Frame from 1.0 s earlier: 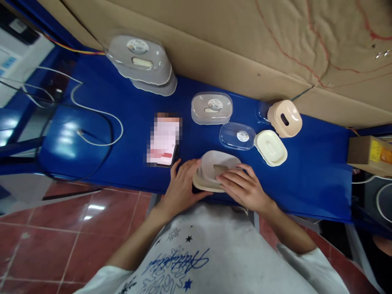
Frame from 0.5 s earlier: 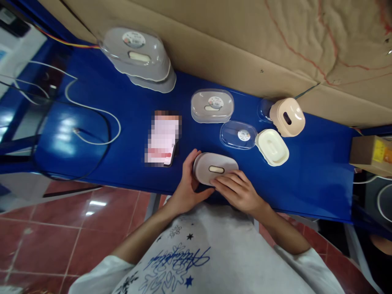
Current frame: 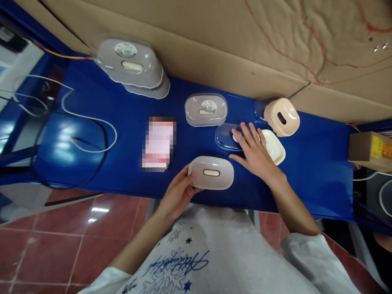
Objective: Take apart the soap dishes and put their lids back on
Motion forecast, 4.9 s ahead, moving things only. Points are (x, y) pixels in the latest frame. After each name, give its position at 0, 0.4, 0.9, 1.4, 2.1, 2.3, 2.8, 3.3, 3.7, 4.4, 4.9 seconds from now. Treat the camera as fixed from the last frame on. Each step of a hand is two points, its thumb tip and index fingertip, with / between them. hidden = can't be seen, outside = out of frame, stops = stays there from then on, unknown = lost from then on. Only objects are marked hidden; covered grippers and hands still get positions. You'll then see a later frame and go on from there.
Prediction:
gray slotted soap dish insert: (211, 172) (211, 166) (212, 165) (214, 150) (207, 128) stops
clear lid with sticker: (232, 136) (215, 163) (213, 164) (215, 149) (208, 127) stops
peach slotted soap dish insert: (282, 117) (282, 117) (282, 117) (282, 117) (282, 117) (282, 117) (280, 112) (244, 153) (231, 166) (232, 168) (228, 169)
cream soap dish base: (273, 147) (273, 147) (273, 147) (273, 147) (269, 144) (242, 155) (228, 164) (225, 167) (231, 167) (231, 169) (228, 170)
left hand: (198, 170)/(200, 163) (189, 159)/(200, 156) (204, 166)/(201, 156) (211, 166)/(194, 141) (215, 174)/(219, 161) (222, 180)/(232, 168) (218, 184)/(227, 177) (215, 177)/(223, 169) (217, 178)/(219, 156) (216, 180)/(223, 161) (215, 181)/(222, 165)
right hand: (231, 154)/(231, 132) (221, 177)/(217, 152) (218, 183)/(216, 161) (225, 162)/(215, 151) (248, 159)/(248, 144) (240, 179)/(233, 165) (262, 128)/(272, 109) (241, 168)/(234, 155) (228, 181)/(217, 173) (227, 186)/(217, 178) (234, 184)/(225, 170)

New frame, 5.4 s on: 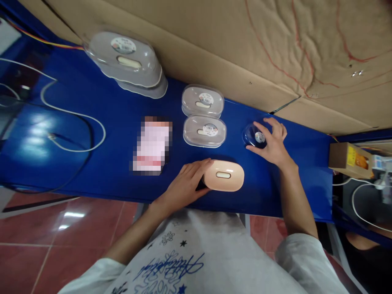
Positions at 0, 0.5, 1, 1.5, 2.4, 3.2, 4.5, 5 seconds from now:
gray slotted soap dish insert: (205, 131) (205, 131) (205, 131) (205, 131) (208, 172) (208, 176) (217, 155) (217, 155)
cream soap dish base: hidden hidden hidden hidden hidden (208, 176) (202, 188) (189, 193)
clear lid with sticker: (205, 131) (205, 131) (205, 131) (205, 131) (209, 171) (218, 128) stops
peach slotted soap dish insert: (224, 175) (220, 174) (220, 177) (225, 175) (256, 127) stops
clear lid with sticker: (257, 136) (218, 173) (219, 175) (225, 174) (257, 126) stops
left hand: (208, 186)/(214, 162) (210, 185)/(209, 154) (209, 184)/(214, 160) (208, 184)/(212, 158) (200, 186)/(202, 160) (201, 191)/(201, 163) (193, 200)/(198, 182) (165, 181)/(195, 176)
right hand: (247, 144)/(254, 123) (218, 189)/(207, 168) (215, 191)/(208, 169) (224, 187)/(220, 171) (216, 187)/(210, 163) (213, 195)/(206, 168) (207, 208)/(201, 192) (201, 214)/(192, 207)

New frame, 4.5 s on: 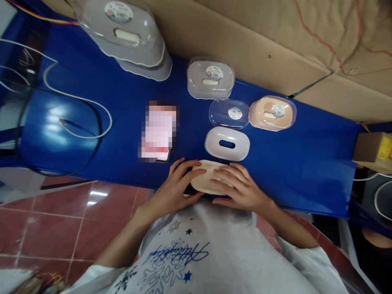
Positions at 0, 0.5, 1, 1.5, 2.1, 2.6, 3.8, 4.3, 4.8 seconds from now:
gray slotted soap dish insert: (227, 144) (227, 144) (226, 143) (211, 165) (207, 163) (209, 170) (214, 168) (216, 151) (218, 139)
cream soap dish base: (210, 177) (197, 182) (196, 174) (211, 166) (208, 163) (209, 170) hidden hidden hidden
clear lid with sticker: (229, 114) (229, 114) (229, 114) (229, 114) (227, 113) (222, 131) (214, 167) (217, 150) (219, 137)
left hand: (200, 188)/(206, 171) (173, 169)/(203, 166) (174, 156)/(202, 158) (184, 148)/(216, 150) (191, 153)/(204, 152) (191, 149)/(210, 157) (200, 147)/(221, 153) (195, 140)/(211, 142) (213, 154)/(209, 129)
right hand: (215, 197)/(209, 182) (209, 203)/(200, 196) (230, 166)/(225, 152) (225, 180)/(213, 175) (235, 140)/(230, 118) (230, 152)/(227, 130) (225, 185)/(222, 166) (237, 156)/(223, 146) (229, 156)/(220, 138)

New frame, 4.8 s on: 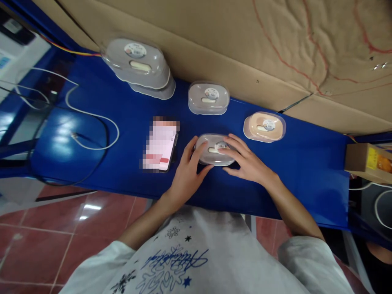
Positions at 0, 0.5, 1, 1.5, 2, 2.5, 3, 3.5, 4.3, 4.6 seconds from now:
gray slotted soap dish insert: (216, 150) (225, 128) (230, 124) stops
clear lid with sticker: (216, 149) (226, 127) (231, 122) stops
peach slotted soap dish insert: (264, 127) (264, 136) (223, 178) (226, 183) (237, 180) (245, 166) (246, 167) (231, 170) (220, 174) (226, 169)
cream soap dish base: hidden hidden (222, 177) (225, 182) (219, 192) (220, 192) (211, 188) (207, 178) (220, 174) hidden
clear lid with sticker: (266, 126) (265, 135) (243, 166) (260, 144) (260, 144) (260, 144) (260, 144) (260, 144) (253, 150) (229, 167)
left hand: (210, 164)/(207, 142) (219, 145)/(216, 122) (222, 198)/(222, 158) (218, 199)/(228, 168) (214, 202)/(222, 172) (211, 203)/(220, 182) (187, 176)/(210, 168) (196, 164)/(211, 166) (205, 163)/(214, 160) (213, 159)/(232, 162)
right hand: (226, 166)/(217, 150) (259, 150)/(270, 128) (238, 183)/(247, 157) (233, 191)/(233, 166) (237, 197)/(234, 179) (227, 200)/(226, 180) (213, 213)/(205, 199) (232, 190)/(229, 182) (249, 163)/(249, 148) (227, 186)/(227, 173)

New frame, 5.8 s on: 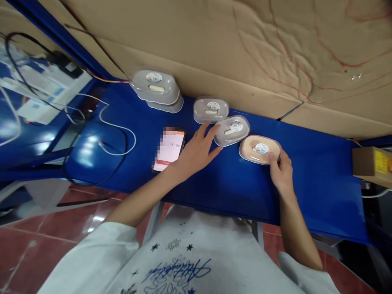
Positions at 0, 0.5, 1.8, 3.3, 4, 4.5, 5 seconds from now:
gray slotted soap dish insert: (232, 131) (254, 123) stops
clear lid with sticker: (232, 130) (254, 122) stops
gray slotted soap dish insert: (211, 111) (213, 111) (222, 186) (223, 160) (207, 178) (206, 181) (209, 171)
cream soap dish base: hidden hidden (223, 186) (203, 192) (207, 179) (206, 180) hidden
clear lid with sticker: (211, 109) (213, 109) (218, 134) (218, 134) (218, 134) (220, 145) (209, 170)
left hand: (221, 147)/(221, 130) (216, 124)/(223, 108) (215, 206)/(219, 170) (190, 184)/(201, 176) (198, 178)/(202, 162) (195, 176)/(202, 166) (196, 164)/(208, 161)
right hand: (270, 154)/(274, 146) (267, 165)/(267, 156) (222, 204)/(219, 185) (219, 190)/(214, 173) (221, 181)/(210, 164) (220, 158)/(217, 144) (218, 192)/(205, 178)

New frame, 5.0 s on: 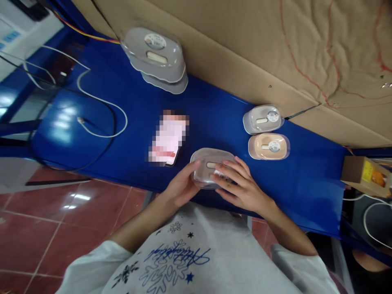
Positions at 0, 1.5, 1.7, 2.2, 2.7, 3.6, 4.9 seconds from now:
peach slotted soap dish insert: (268, 147) (256, 159) (252, 159) (243, 167) (242, 173) (255, 164) (257, 157)
cream soap dish base: hidden hidden hidden (241, 167) (241, 173) (236, 178) (232, 176)
clear lid with sticker: (270, 146) (262, 159) (259, 160) (267, 158) (275, 151) stops
gray slotted soap dish insert: (213, 167) (221, 117) stops
clear lid with sticker: (214, 167) (222, 115) stops
left hand: (201, 158)/(212, 155) (220, 116)/(203, 93) (226, 123)/(211, 93) (231, 184)/(234, 149) (232, 187)/(238, 156) (222, 192)/(229, 186) (193, 174)/(190, 153)
right hand: (220, 189)/(211, 176) (250, 174)/(250, 156) (248, 174)/(249, 157) (255, 171)/(262, 147) (240, 189)/(240, 166) (249, 179)/(247, 165) (227, 188)/(224, 179)

